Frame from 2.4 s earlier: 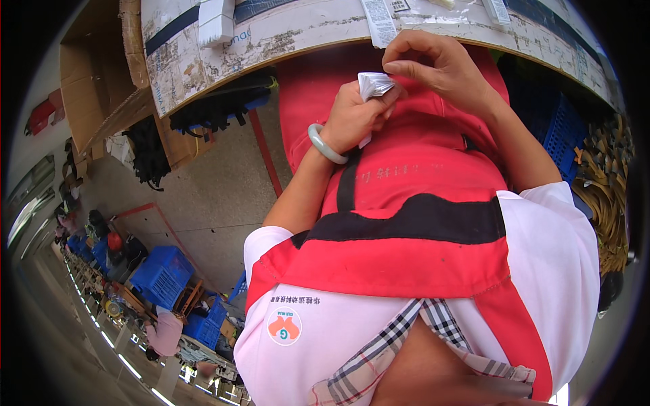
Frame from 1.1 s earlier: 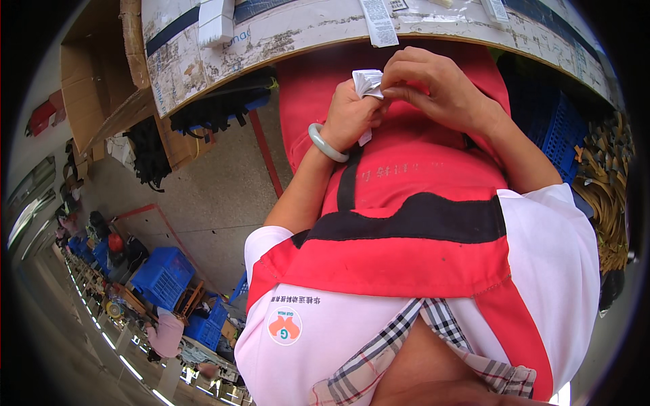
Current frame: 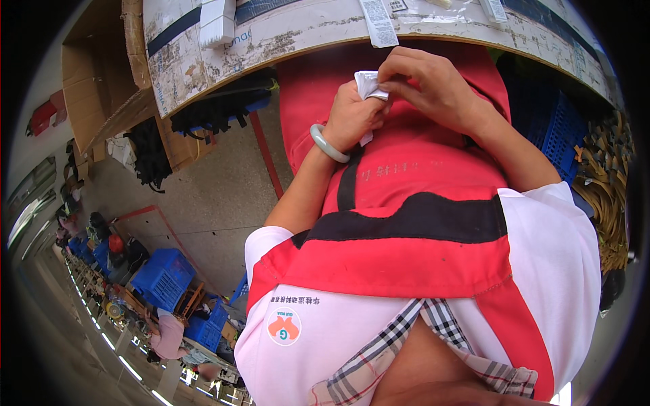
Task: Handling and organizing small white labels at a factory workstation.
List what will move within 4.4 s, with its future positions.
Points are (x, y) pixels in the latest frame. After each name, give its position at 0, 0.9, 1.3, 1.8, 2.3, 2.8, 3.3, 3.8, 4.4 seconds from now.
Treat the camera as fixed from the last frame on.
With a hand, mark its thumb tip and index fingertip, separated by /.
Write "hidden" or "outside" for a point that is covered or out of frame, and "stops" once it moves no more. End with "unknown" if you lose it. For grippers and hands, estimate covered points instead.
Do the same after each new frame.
bundle of folded white labels: (370, 87) (369, 91) (365, 85) (351, 73) (341, 47) (327, 39) (332, 42) (334, 47) (320, 39)
small cream thread snips: (438, 2) (438, 2) outside outside stops
white printed care label: hidden hidden hidden hidden outside (352, 22) (369, 38) (367, 80) hidden
left hand: (385, 102)/(389, 97) (396, 95)/(396, 106) (385, 84)/(392, 90) (374, 71)/(381, 72) (348, 55)/(357, 39) (343, 32)/(346, 18) (356, 43)/(355, 30) (351, 33)/(369, 44) (352, 34)/(344, 24)
right hand: (390, 86)/(389, 78) (384, 85)/(383, 80) outside outside (398, 16)/(388, 5) (374, 17)/(366, 12) (379, 33)/(377, 32) (371, 48)/(372, 51) (370, 2)/outside

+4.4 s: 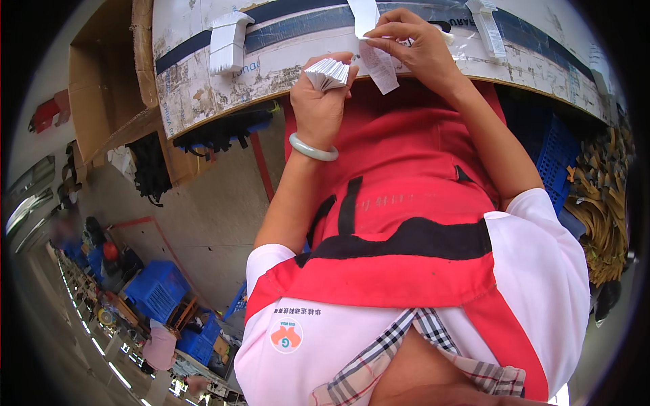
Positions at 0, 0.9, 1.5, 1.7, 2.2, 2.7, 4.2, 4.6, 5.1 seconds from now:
bundle of folded white labels: (327, 75) (339, 81) (348, 85) (346, 81) (328, 75) (332, 82) (360, 105) (357, 99) (334, 73)
white printed care label: (374, 53) (368, 87) (363, 110) (363, 108) hidden hidden hidden hidden hidden
white printed care label: hidden hidden (373, 37) (374, 34) (363, 65) (365, 85) hidden hidden hidden
white printed care label: hidden hidden hidden hidden hidden hidden hidden (373, 37) (364, 60)
left hand: (358, 72)/(350, 61) (360, 80)/(359, 73) (364, 79)/(377, 81) (359, 77)/(371, 72) (359, 70)/(350, 55) (363, 77)/(356, 67) (382, 106)/(392, 109) (381, 102)/(388, 107) (349, 65)/(348, 53)
right hand: (376, 40)/(371, 31) (377, 72)/(376, 68) (373, 38)/(370, 29) (376, 31)/(374, 22) (377, 66)/(371, 58) (377, 73)/(374, 67) (373, 98)/(370, 91) (372, 36)/(370, 31) (374, 50)/(371, 42)

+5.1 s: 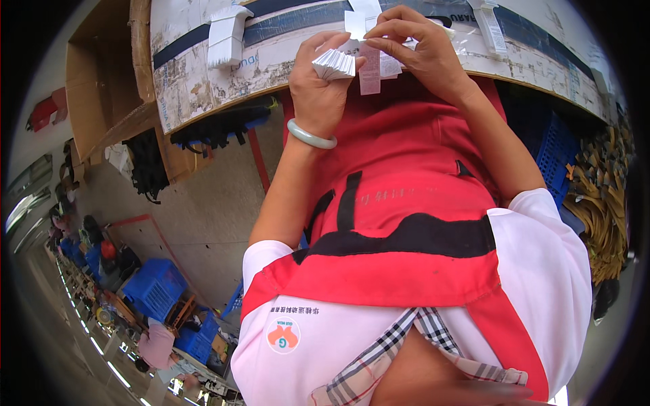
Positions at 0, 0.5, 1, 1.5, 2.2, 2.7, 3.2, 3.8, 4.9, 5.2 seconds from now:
bundle of folded white labels: (334, 66) (337, 75) (345, 83) (346, 78) (333, 71) (333, 76) (345, 82) (372, 98) (346, 46) (334, 53)
white printed care label: (366, 54) (372, 74) (370, 102) hidden hidden hidden hidden hidden hidden hidden
white printed care label: hidden hidden hidden (375, 24) (368, 73) (373, 113) (359, 114) hidden hidden hidden
white printed care label: hidden hidden hidden hidden hidden hidden hidden hidden (373, 27) (369, 50)
left hand: (350, 59)/(349, 46) (359, 74)/(360, 64) (352, 66)/(379, 82) (370, 76)/(373, 74) (354, 72)/(355, 60) (356, 71)/(364, 71) (365, 73)/(371, 77) (394, 105)/(395, 111) (353, 48)/(361, 41) (355, 46)/(355, 33)
right hand: (376, 44)/(373, 35) (379, 65)/(376, 61) (369, 79)/(369, 81) (374, 19)/(372, 11) (376, 62)/(373, 58) (374, 88)/(373, 92) (366, 83)/(355, 59) (386, 70)/(386, 65) (381, 22)/(377, 11) (381, 38)/(376, 31)

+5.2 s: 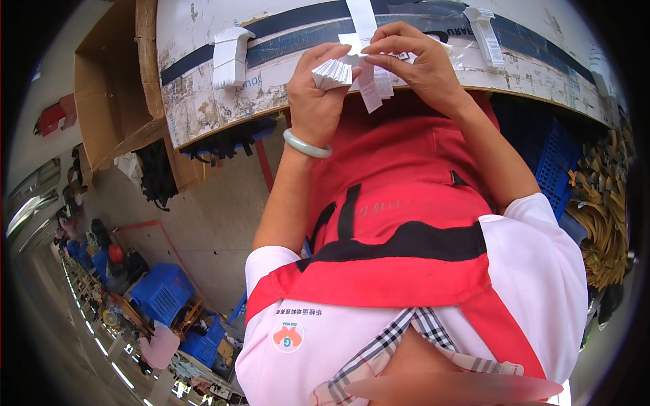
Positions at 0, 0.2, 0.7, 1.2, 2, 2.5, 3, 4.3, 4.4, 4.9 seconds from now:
bundle of folded white labels: (332, 75) (334, 79) (338, 88) (338, 89) (337, 82) (337, 87) (337, 90) (345, 97) (346, 95) (335, 85)
white printed care label: (366, 71) (365, 83) (370, 90) (379, 120) hidden hidden hidden hidden hidden hidden
white printed care label: hidden hidden hidden hidden (358, 83) (366, 86) (367, 98) hidden hidden hidden
white printed care label: hidden hidden hidden hidden hidden hidden hidden hidden (372, 49) (360, 88)
left hand: (352, 68)/(352, 55) (356, 81)/(356, 72) (364, 84)/(362, 76) (364, 85)/(372, 89) (351, 77)/(348, 64) (358, 85)/(359, 75) (360, 87)/(359, 78) (366, 94)/(372, 97) (369, 93)/(374, 96) (346, 82)/(351, 72)
right hand: (377, 59)/(372, 52) (378, 69)/(372, 59) (378, 80)/(375, 73) (383, 97)/(383, 99) (375, 62)/(368, 54) (378, 79)/(372, 72) (378, 84)/(372, 78) (371, 87)/(356, 64) (377, 51)/(365, 35) (375, 68)/(368, 59)

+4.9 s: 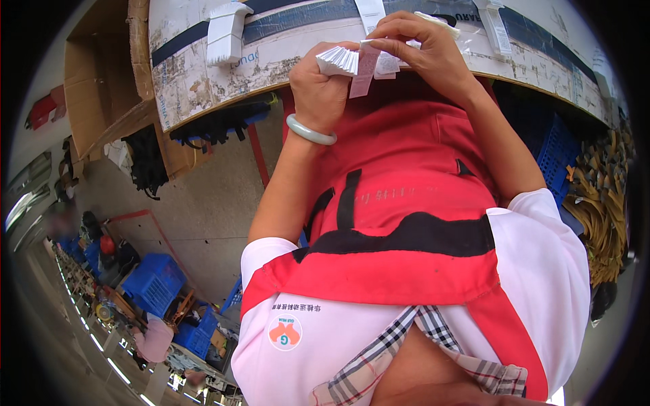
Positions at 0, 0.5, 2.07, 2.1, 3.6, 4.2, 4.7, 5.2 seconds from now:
bundle of folded white labels: (337, 62) (337, 67) (358, 85) (358, 86) (339, 74) (333, 70) (341, 78) (343, 78)
white printed care label: hidden hidden hidden hidden (374, 34) (368, 79) (370, 104) hidden
left hand: (349, 59)/(354, 49) (359, 64)/(359, 55) (375, 85)/(379, 88) (376, 88)/(381, 91) (361, 75)/(360, 65) (352, 71)/(353, 53) (364, 67)/(376, 75) (366, 71)/(369, 71)
right hand: (381, 46)/(373, 37) (381, 58)/(377, 52) (373, 86)/(367, 71) (374, 88)/(366, 72) (377, 28)/(376, 21) (379, 60)/(374, 55) (372, 71)/(371, 74) (365, 99)/(350, 61)

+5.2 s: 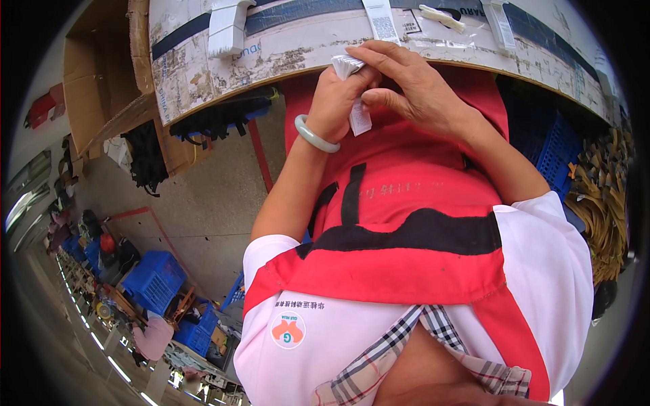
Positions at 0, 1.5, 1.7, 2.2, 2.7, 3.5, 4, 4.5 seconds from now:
bundle of folded white labels: (347, 69) (333, 53) (335, 58) (340, 64) (351, 65) (340, 62) (339, 67) (352, 75)
white printed care label: hidden (366, 63) (368, 55) (373, 107) hidden hidden hidden hidden
white printed care label: hidden hidden hidden hidden (381, 20) (372, 59) (372, 95) (362, 106)
left hand: (370, 63)/(374, 63) (354, 57)/(358, 41) (360, 57)/(358, 44) (354, 49)/(377, 63) (373, 62)/(380, 64) (357, 64)/(360, 49) (360, 55)/(374, 63) (373, 73)/(377, 76)
right hand: (370, 90)/(355, 52) (381, 42)/(376, 34) (378, 47)/(375, 40) (378, 68)/(376, 71) (377, 13)/(376, 4) (384, 53)/(378, 46) (379, 70)/(379, 72) (374, 65)/(368, 56)

